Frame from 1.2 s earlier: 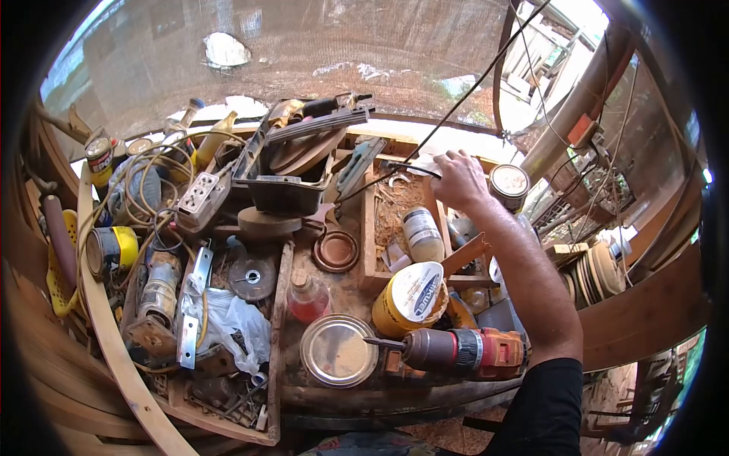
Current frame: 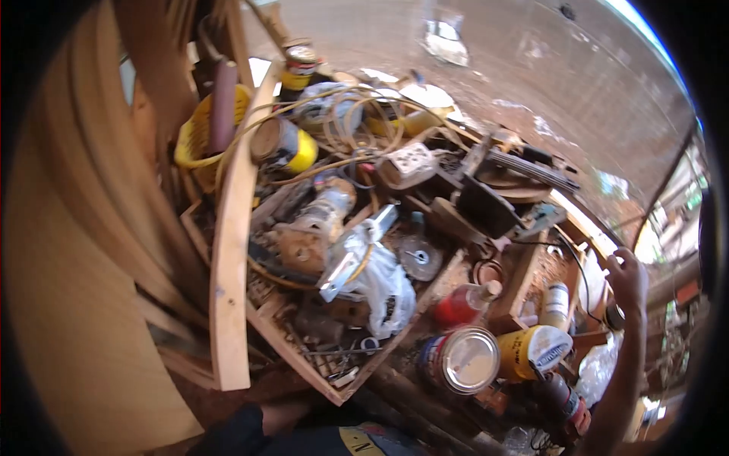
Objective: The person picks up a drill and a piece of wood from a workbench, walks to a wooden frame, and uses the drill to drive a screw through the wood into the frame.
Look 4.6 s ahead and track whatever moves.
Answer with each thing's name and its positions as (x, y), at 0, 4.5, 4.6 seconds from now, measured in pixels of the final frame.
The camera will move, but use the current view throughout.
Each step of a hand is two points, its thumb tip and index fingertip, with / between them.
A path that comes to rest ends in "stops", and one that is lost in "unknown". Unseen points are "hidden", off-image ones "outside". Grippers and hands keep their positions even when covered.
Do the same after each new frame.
right hand: (612, 257)/(614, 256) (345, 369)/(347, 368) (343, 369)/(344, 367)

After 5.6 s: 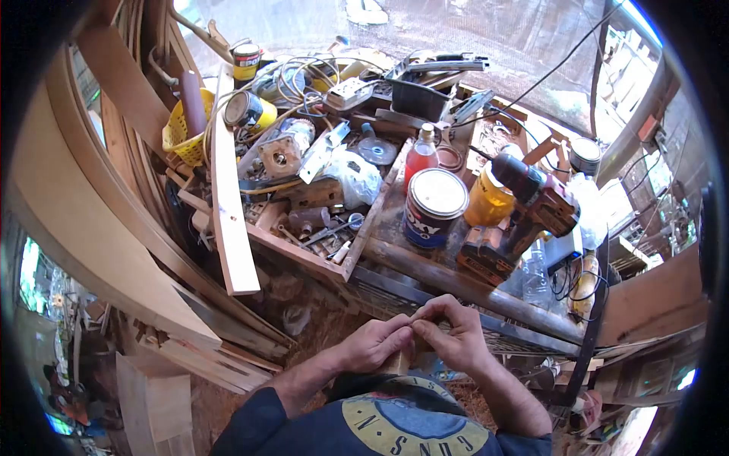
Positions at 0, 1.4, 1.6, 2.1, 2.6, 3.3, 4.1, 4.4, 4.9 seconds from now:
orange and black cordless drill: (533, 203) (538, 220) (561, 247) outside outside outside hidden hidden hidden
short pale wood block: (399, 360) (345, 342) (348, 348) (414, 419) outside outside hidden hidden hidden
thin metal drill bit: hidden (372, 274) (378, 282) (465, 394) outside outside hidden hidden hidden
short dark screwdriver bit: (480, 152) (485, 156) (520, 169) (540, 441) outside outside hidden hidden hidden
left hand: (408, 331)/(418, 330) (359, 290)/(390, 305) (364, 297)/(392, 311) (450, 405)/(448, 411) outside outside unknown
right hand: (418, 327)/(422, 314) (513, 235)/(521, 232) (525, 263)/(536, 257) outside outside outside unknown

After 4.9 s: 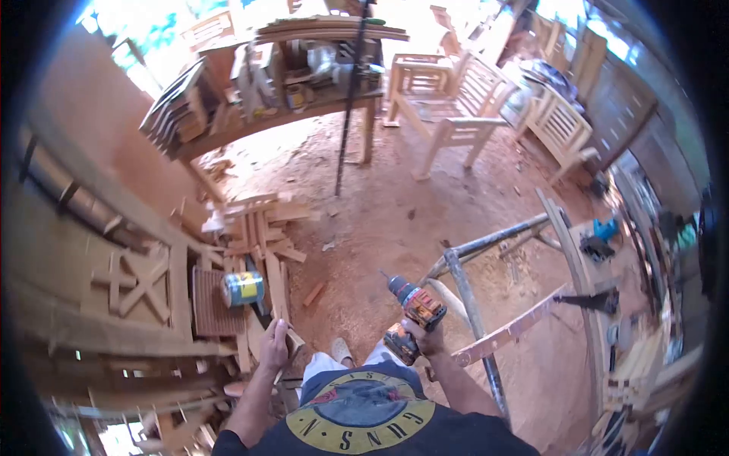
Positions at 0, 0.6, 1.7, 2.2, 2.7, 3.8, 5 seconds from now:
orange and black cordless drill: (418, 308) (451, 209) (529, 200) (530, 252) (489, 243) (521, 253) (574, 224)
short pale wood block: (292, 344) (346, 193) hidden (554, 225) (538, 312) (531, 319) (531, 319)
thin metal drill bit: hidden hidden (514, 136) (577, 228) (534, 336) hidden hidden
short dark screwdriver bit: (385, 275) (436, 178) (544, 193) (553, 262) (503, 279) (537, 280) hidden
left hand: (282, 322)/(291, 333) (353, 159)/(354, 172) (511, 134)/(504, 137) (574, 221)/(571, 222) (535, 329)/(532, 335) (598, 267)/(599, 266) (578, 234)/(588, 240)
right hand: (405, 324)/(408, 313) (440, 213)/(443, 211) (521, 190)/(525, 195) (528, 238)/(531, 249) (496, 237)/(493, 248) (523, 244)/(521, 256) (571, 214)/(573, 224)

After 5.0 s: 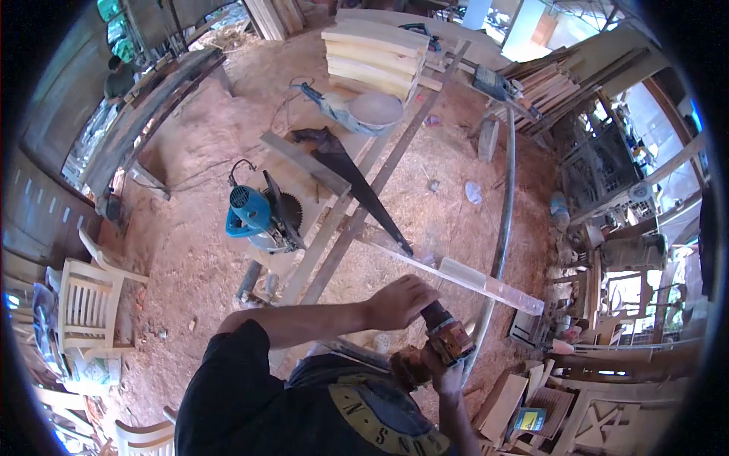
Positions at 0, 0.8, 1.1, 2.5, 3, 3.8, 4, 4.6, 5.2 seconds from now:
orange and black cordless drill: (447, 340) (426, 344) (384, 353) (429, 356) (444, 360) (448, 359) (450, 354) (452, 337) (453, 331)
left hand: (418, 313)/(438, 295) (415, 324)/(425, 314) (363, 348)/(375, 339) (389, 320)/(394, 321) (315, 191)/(312, 187) (320, 191)/(312, 186) (328, 188)/(314, 186) (360, 220)/(362, 219) (392, 266)/(391, 263)
right hand: (427, 353)/(435, 338) (405, 359)/(412, 334) (381, 368)/(386, 351) (413, 368)/(417, 348) (425, 369)/(434, 350) (434, 371)/(437, 355) (433, 364)/(438, 348) (429, 347)/(443, 327) (428, 346)/(440, 322)

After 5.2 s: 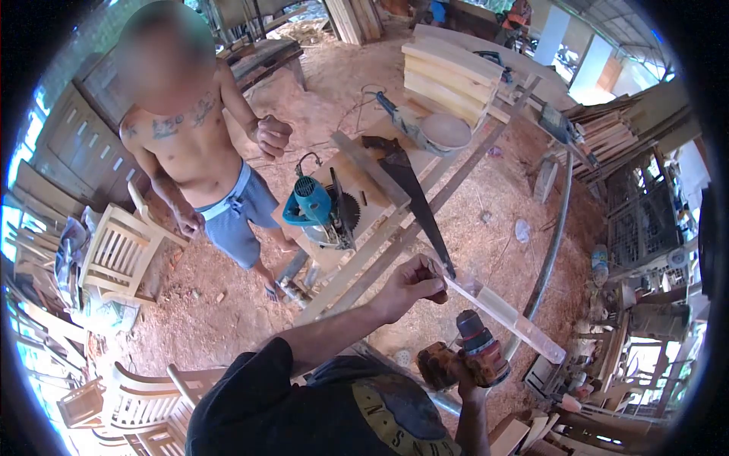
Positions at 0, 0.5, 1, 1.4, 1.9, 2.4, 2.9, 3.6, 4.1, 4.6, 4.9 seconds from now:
orange and black cordless drill: (478, 356) (518, 365) (516, 370) (512, 373) (503, 370) (497, 375) (499, 373) (497, 371) stops
thin metal drill bit: (444, 280) (481, 310) (490, 319) (489, 317) (489, 309) (480, 295) (481, 295) (481, 291) (481, 291) (470, 294) (476, 300)
left hand: (440, 280)/(439, 278) (472, 300)/(475, 296) (486, 319)/(491, 311) (487, 321)/(493, 318) (484, 305)/(496, 309) (483, 305)/(497, 309) (483, 304)/(496, 314) (482, 303)/(494, 312) (482, 303)/(495, 307) (488, 314)/(498, 303) (447, 348)/(470, 322)
right hand: (452, 365)/(469, 345) (488, 381)/(484, 352) (485, 389)/(481, 356) (475, 387)/(477, 356) (460, 379)/(474, 352) (443, 375)/(464, 350) (442, 374)/(461, 350) (443, 374)/(457, 350) (442, 372)/(458, 349) (446, 373)/(460, 351) (459, 372)/(474, 350)

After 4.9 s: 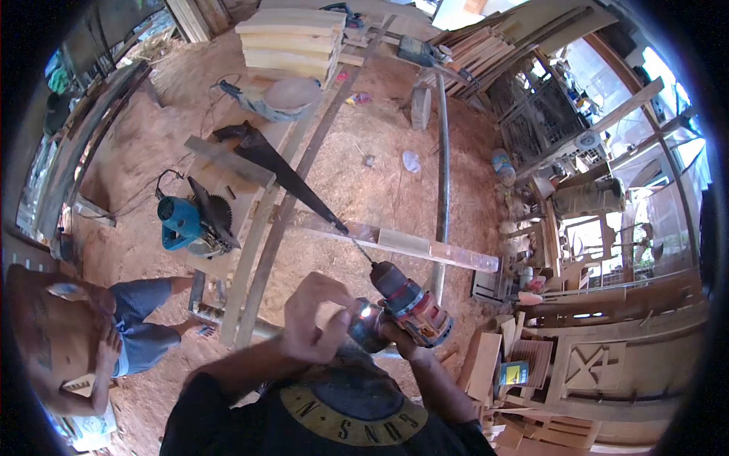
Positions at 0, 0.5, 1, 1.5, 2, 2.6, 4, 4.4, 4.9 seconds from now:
orange and black cordless drill: (412, 310) (377, 339) (388, 319) (441, 318) (461, 252) (437, 233) (433, 235) stops
thin metal drill bit: (362, 251) (384, 263) (400, 273) (413, 280) (426, 241) (406, 229) stops
left hand: (342, 316)/(351, 282) (335, 335)/(358, 320) (373, 302)/(379, 291) (369, 271)/(373, 239) (385, 246)/(387, 223) stops
right hand: (379, 329)/(384, 301) (372, 355)/(372, 324) (365, 337)/(370, 317) (427, 330)/(432, 319) (455, 268)/(457, 267) (434, 248)/(438, 252) stops

